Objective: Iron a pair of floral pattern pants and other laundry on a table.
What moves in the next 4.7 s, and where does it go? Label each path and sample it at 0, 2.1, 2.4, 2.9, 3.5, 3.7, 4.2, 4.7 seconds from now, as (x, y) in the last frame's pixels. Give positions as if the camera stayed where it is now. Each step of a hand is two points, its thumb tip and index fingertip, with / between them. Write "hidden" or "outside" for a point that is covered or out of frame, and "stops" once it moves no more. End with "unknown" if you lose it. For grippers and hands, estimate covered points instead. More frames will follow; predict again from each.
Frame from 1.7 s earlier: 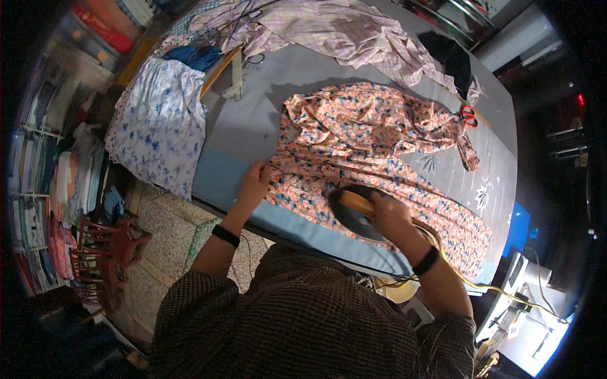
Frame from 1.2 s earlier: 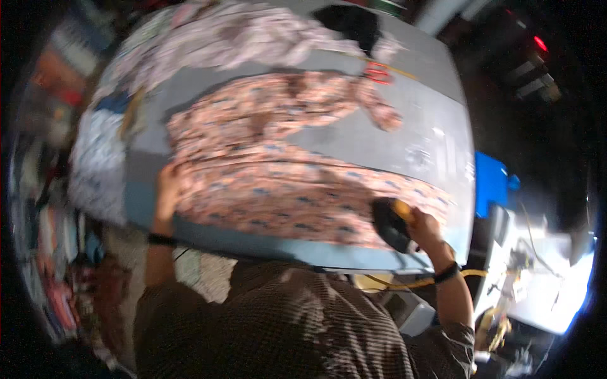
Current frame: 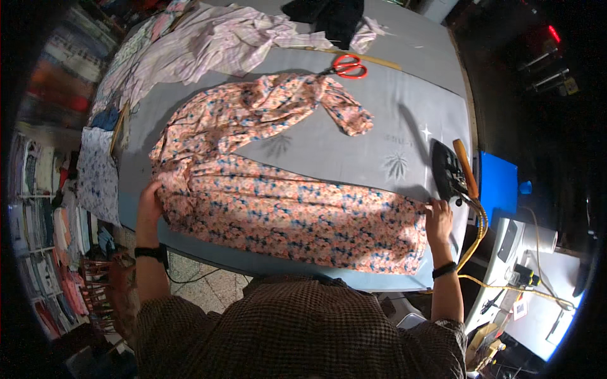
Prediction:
pink floral pants: (251, 194) (277, 172) (267, 171) (269, 132) (271, 175) (271, 190) (261, 176) (276, 184)
left hand: (158, 176)/(164, 173) (149, 195)/(143, 193) (148, 184)/(149, 191) (105, 142)/(106, 138) (147, 191)/(146, 187) (151, 203)/(148, 200) (288, 209)/(298, 194) (355, 250)/(370, 224)
right hand: (428, 210)/(433, 201) (412, 244)/(415, 247) (439, 226)/(439, 225) (496, 156)/(500, 154) (433, 225)/(437, 223) (425, 247)/(428, 244) (416, 233)/(422, 235) (415, 234)/(421, 236)

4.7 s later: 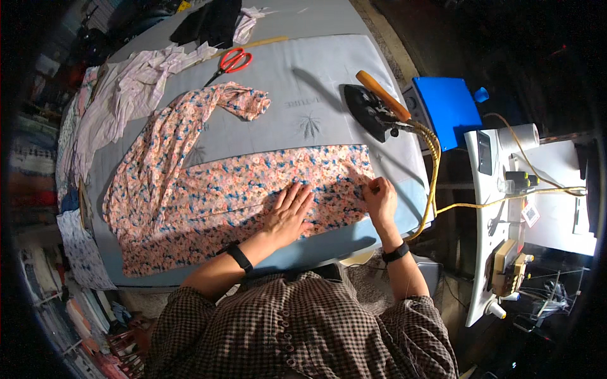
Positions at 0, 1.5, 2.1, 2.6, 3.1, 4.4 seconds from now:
pink floral pants: (209, 194) (215, 195) (220, 195) (220, 195) (223, 195) (218, 200)
black steam iron with wooden handle: (373, 108) (373, 108) (373, 108) (373, 108) (373, 108) (354, 191)
left hand: (310, 225)/(311, 194) (331, 222)/(334, 194) (350, 223)/(355, 192) (356, 199)/(358, 175) (360, 189)/(361, 160) (374, 280)/(380, 265)
right hand: (366, 186)/(374, 185) (365, 182)/(370, 169) (360, 154)/(365, 151) (356, 188)/(359, 167) (383, 225)/(385, 202) (364, 190)/(364, 180)

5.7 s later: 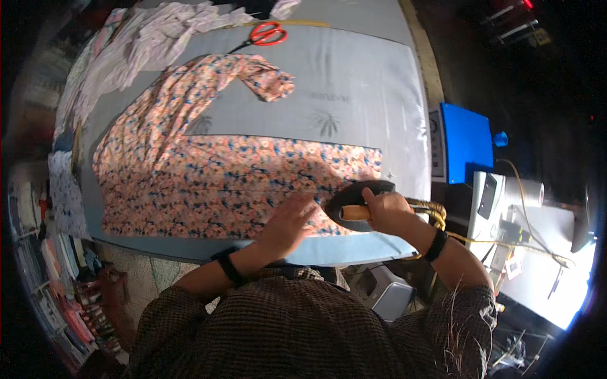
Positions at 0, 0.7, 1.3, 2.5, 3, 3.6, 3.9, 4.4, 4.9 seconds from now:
pink floral pants: (209, 175) (192, 169) (188, 169) (194, 173) (194, 171) (198, 168) stops
black steam iron with wooden handle: (360, 207) (297, 198) (292, 197) (370, 187) (370, 187) (370, 187) (370, 187) (368, 183) (291, 193)
left hand: (309, 232)/(316, 207) (196, 194)/(196, 182) (168, 189)/(167, 185) (166, 188)/(163, 189) (161, 198)/(163, 182) (276, 195)/(288, 181) (295, 198)/(296, 165) (251, 216)/(243, 189) (261, 240)/(260, 212)
right hand: (369, 214)/(368, 198) (309, 200)/(311, 181) (310, 195)/(308, 174) (274, 193)/(272, 187) (283, 198)/(282, 188) (264, 233)/(266, 206) (293, 261)/(286, 239) (377, 182)/(380, 161) (300, 200)/(289, 168)

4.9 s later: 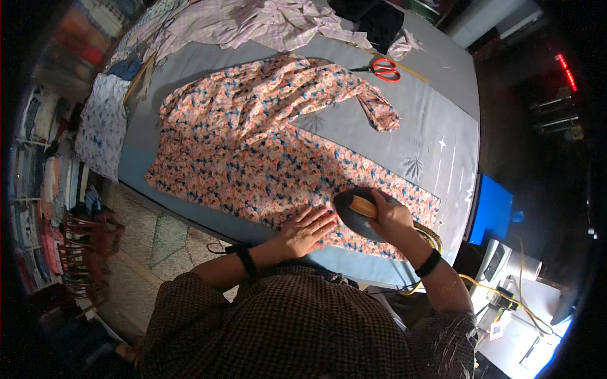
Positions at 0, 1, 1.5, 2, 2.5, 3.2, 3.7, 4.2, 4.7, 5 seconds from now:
pink floral pants: (270, 161) (258, 147) (268, 147) (270, 158) (305, 168) (273, 142) (276, 172) (307, 185) (309, 190) (310, 195)
black steam iron with wooden handle: (366, 213) (278, 179) (279, 183) (410, 239) (448, 191) (459, 170) stops
left hand: (321, 246)/(334, 220) (247, 187)/(228, 146) (239, 185)/(224, 145) (234, 181)/(225, 147) (303, 165)/(304, 144) (387, 112)/(385, 110) (329, 181)/(340, 173) (189, 110)/(183, 107) (154, 111)/(160, 109) (149, 124)/(152, 127)
right hand: (374, 221)/(376, 191) (284, 182)/(289, 172) (279, 182)/(285, 176) (424, 240)/(427, 233) (462, 187)/(464, 190) (415, 186)/(412, 180) (442, 244)/(445, 237) (429, 237)/(428, 240) (430, 279)/(431, 277) (416, 273)/(413, 271)

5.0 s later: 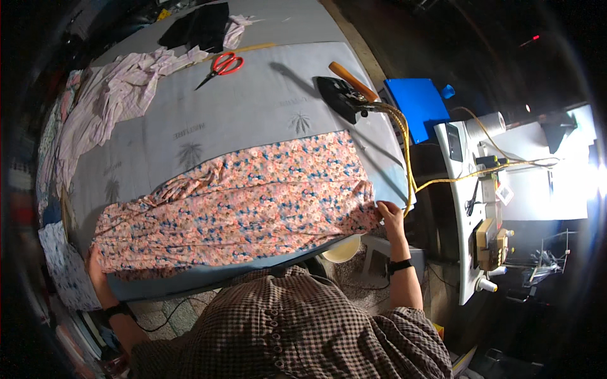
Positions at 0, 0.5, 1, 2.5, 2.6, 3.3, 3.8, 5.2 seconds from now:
pink floral pants: (232, 210) (219, 218) (212, 205) (179, 210) (181, 209) (194, 200) (181, 200) (181, 197)
left hand: (92, 245)/(97, 246) (94, 246)/(98, 243) (70, 215)/(75, 207) (105, 233)/(111, 239) (108, 233)/(112, 241) (91, 221)/(96, 219) (118, 254)/(121, 260) (129, 258)/(119, 251)
right hand: (379, 205)/(376, 205) (376, 203)/(377, 204) (342, 157)/(346, 156) (361, 154)/(361, 162) (358, 153)/(358, 161) (365, 138)/(363, 140) (378, 178)/(378, 179) (371, 175)/(384, 165)

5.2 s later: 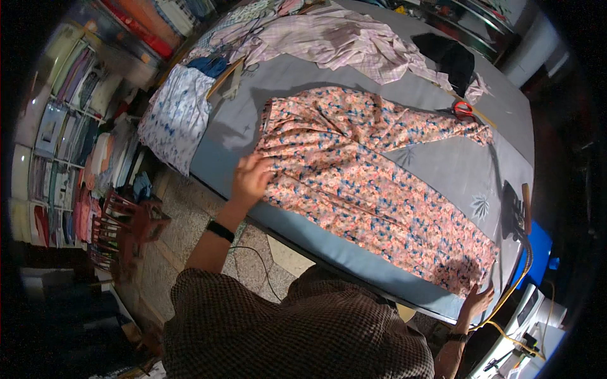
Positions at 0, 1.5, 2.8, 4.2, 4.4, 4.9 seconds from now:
pink floral pants: (365, 175) (356, 175) (368, 184) (402, 207) (408, 207) (415, 208)
left hand: (270, 171)/(268, 157) (309, 161)/(310, 153) (329, 218)/(341, 183) (423, 277)/(442, 257) (446, 277)/(460, 265) (473, 273)/(487, 256)
right hand: (479, 283)/(491, 284) (449, 273)/(457, 262) (481, 270)/(492, 265) (478, 277)/(481, 277) (468, 285)/(479, 279) (435, 320)/(454, 302)

